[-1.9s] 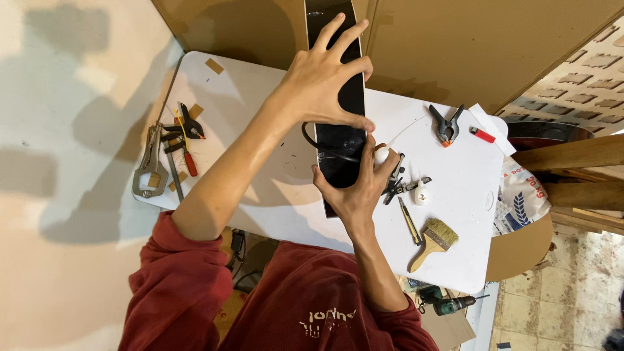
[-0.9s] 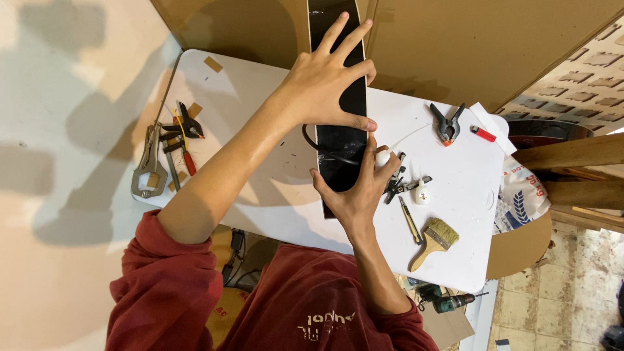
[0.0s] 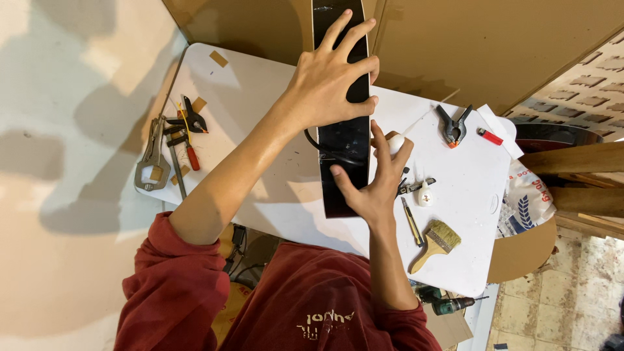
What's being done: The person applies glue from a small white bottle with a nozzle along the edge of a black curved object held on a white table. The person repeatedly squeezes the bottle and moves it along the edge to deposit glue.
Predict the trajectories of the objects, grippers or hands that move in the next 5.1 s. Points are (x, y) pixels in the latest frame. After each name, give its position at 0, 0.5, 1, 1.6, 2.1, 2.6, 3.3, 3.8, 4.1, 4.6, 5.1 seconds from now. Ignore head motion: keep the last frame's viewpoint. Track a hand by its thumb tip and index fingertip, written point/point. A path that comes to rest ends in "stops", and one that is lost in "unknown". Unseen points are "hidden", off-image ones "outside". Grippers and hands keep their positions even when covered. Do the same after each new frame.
small white glue bottle with long nozzle: (395, 144) (448, 170) (424, 95) (427, 107) (512, 134) (490, 120) (486, 117) (486, 120) stops
right hand: (334, 164)/(373, 123) (445, 176)/(463, 160) (394, 104)/(415, 91) (431, 119)/(437, 94) (519, 130)/(507, 128) (483, 120)/(472, 119) (479, 122)/(470, 117) (477, 124)/(469, 117) (482, 125)/(471, 118) (478, 125)/(467, 117) (482, 124)/(472, 119)

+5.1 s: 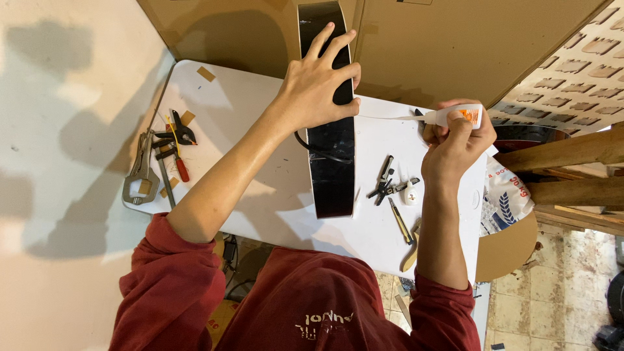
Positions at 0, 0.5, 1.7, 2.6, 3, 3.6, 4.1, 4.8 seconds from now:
small white glue bottle with long nozzle: (457, 117) (453, 119) (454, 121) (452, 120) (451, 119) (452, 121) (461, 128) (426, 152)
right hand: (452, 117)/(443, 114) (446, 123)/(436, 116) (448, 124)/(436, 118) (446, 123)/(434, 118) (445, 121)/(433, 117) (446, 123)/(436, 117) (454, 131)/(446, 125) (422, 154)/(437, 150)

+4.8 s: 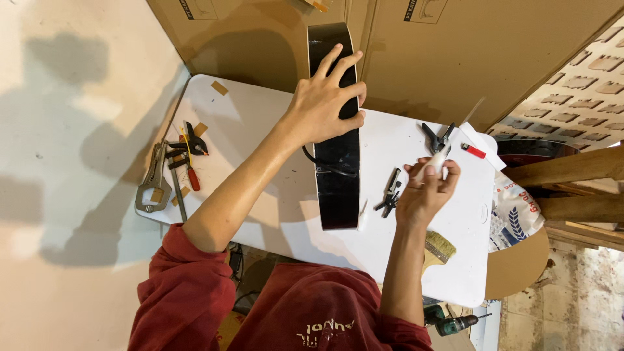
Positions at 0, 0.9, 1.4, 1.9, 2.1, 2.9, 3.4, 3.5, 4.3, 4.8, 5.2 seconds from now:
small white glue bottle with long nozzle: (434, 166) (359, 234) (371, 226) (407, 101) (393, 85) (385, 82) (379, 82) (378, 84) (382, 85) (382, 88) (381, 91)
left hand: (362, 113)/(356, 105) (363, 127)/(358, 118) (367, 142)/(359, 129) (371, 144)/(368, 126) (373, 143)/(376, 95) (364, 117)/(362, 75) (354, 121)/(365, 88) (352, 122)/(362, 94) (360, 126)/(369, 92) (353, 120)/(363, 102) (359, 118)/(367, 98)
right hand: (430, 167)/(445, 164) (361, 224)/(353, 224) (368, 219)/(371, 220) (388, 106)/(395, 100) (374, 94)/(382, 88) (368, 95)/(376, 85) (360, 94)/(372, 82) (358, 97)/(369, 86) (366, 95)/(375, 85) (368, 102)/(376, 89) (365, 111)/(374, 90)

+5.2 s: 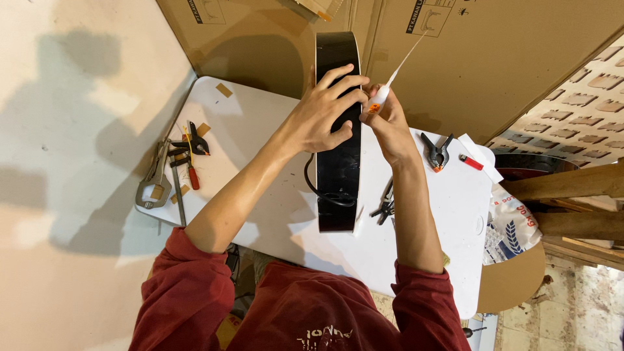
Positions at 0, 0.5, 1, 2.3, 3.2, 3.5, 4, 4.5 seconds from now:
small white glue bottle with long nozzle: (378, 98) (386, 93) (382, 60) (410, 94) (380, 105) (381, 106) (383, 106) (410, 121)
left hand: (354, 123)/(363, 105) (355, 125)/(362, 109) (354, 136)/(361, 111) (356, 138)/(368, 115) (347, 140)/(366, 108) (348, 135)/(359, 112) (348, 135)/(361, 110) (356, 129)/(361, 108)
right hand: (362, 117)/(371, 97) (376, 108)/(380, 95) (362, 65)/(373, 66) (394, 107)/(399, 95) (360, 113)/(372, 103) (360, 113)/(372, 106) (361, 118)/(374, 103) (412, 130)/(415, 113)

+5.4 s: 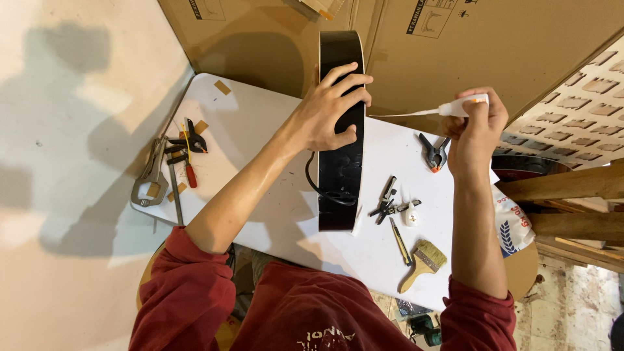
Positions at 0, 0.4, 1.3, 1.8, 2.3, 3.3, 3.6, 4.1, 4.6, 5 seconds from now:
small white glue bottle with long nozzle: (465, 105) (457, 99) (457, 100) (458, 102) (462, 102) (441, 145) (403, 160) (405, 170) stops
right hand: (466, 105)/(463, 103) (461, 100)/(454, 99) (460, 101)/(455, 99) (460, 101)/(453, 99) (464, 104)/(456, 99) (441, 144)/(454, 143) (398, 160)/(405, 146) (399, 169)/(407, 160) stops

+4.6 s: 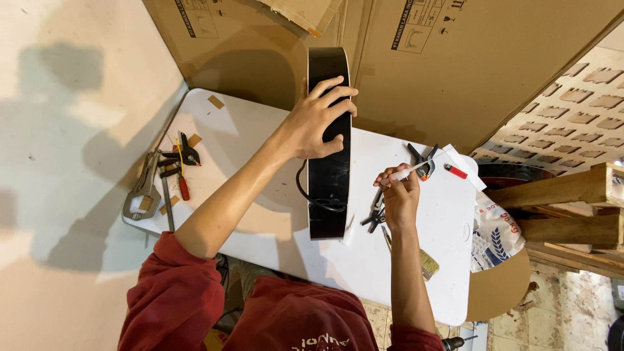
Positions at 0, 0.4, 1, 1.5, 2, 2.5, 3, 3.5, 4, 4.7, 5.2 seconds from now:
small white glue bottle with long nozzle: (398, 175) (397, 175) (388, 194) (347, 256) (350, 243) (368, 227) (346, 239) (345, 227) (392, 141) (375, 108) (376, 107)
left hand: (337, 141)/(351, 118) (338, 139)/(350, 118) (339, 140)/(350, 120) (350, 158)/(358, 136) (346, 189)/(353, 161) (346, 197)/(354, 170) (353, 132)/(358, 98) (352, 146)/(356, 108) (351, 134)/(355, 99) (354, 138)/(359, 94) (355, 157)/(362, 90)
right hand: (392, 176)/(398, 167) (390, 175)/(396, 167) (382, 194)/(383, 189) (350, 242)/(347, 242) (354, 233)/(352, 239) (363, 225)/(367, 225) (350, 226)/(350, 229) (345, 218)/(342, 220) (374, 136)/(383, 141) (357, 113)/(370, 108) (357, 113)/(368, 109)

